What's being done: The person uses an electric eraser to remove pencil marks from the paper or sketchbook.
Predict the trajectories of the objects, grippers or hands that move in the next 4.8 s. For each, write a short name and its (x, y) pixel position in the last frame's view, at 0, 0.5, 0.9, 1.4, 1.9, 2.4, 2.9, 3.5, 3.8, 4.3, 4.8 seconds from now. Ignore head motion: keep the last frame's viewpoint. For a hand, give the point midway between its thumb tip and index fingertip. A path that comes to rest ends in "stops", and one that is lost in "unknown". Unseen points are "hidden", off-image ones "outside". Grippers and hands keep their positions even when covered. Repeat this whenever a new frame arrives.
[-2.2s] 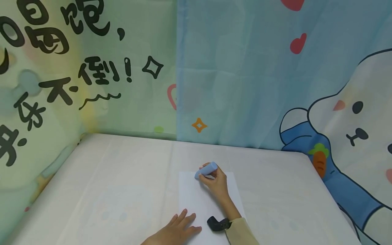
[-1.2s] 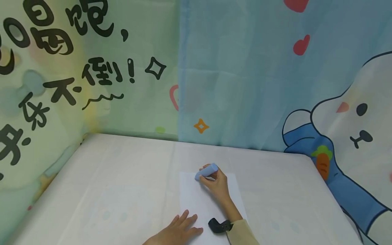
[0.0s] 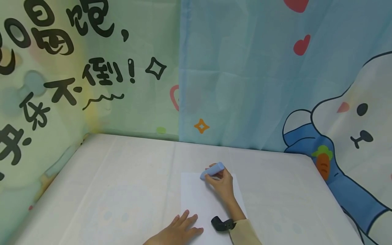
light blue electric eraser: (213, 170) (215, 170) (217, 170) (218, 169) (219, 169) (225, 169) (222, 169) (228, 169) (228, 169) (227, 169) (225, 169)
right hand: (220, 168) (222, 168) (224, 167) (225, 167) (227, 167) (231, 167) (229, 167) (235, 166) (235, 166) (234, 166) (232, 167)

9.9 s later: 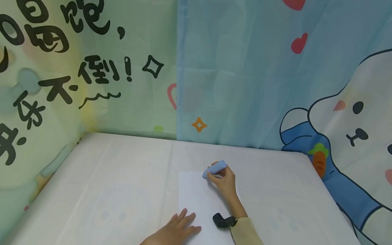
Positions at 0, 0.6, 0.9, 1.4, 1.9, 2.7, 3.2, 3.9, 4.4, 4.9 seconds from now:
light blue electric eraser: (215, 168) (215, 168) (217, 168) (220, 168) (222, 167) (228, 167) (231, 167) (225, 168) (226, 168) (229, 166)
right hand: (222, 166) (222, 166) (224, 166) (226, 166) (229, 165) (234, 165) (236, 165) (232, 165) (232, 165) (236, 163)

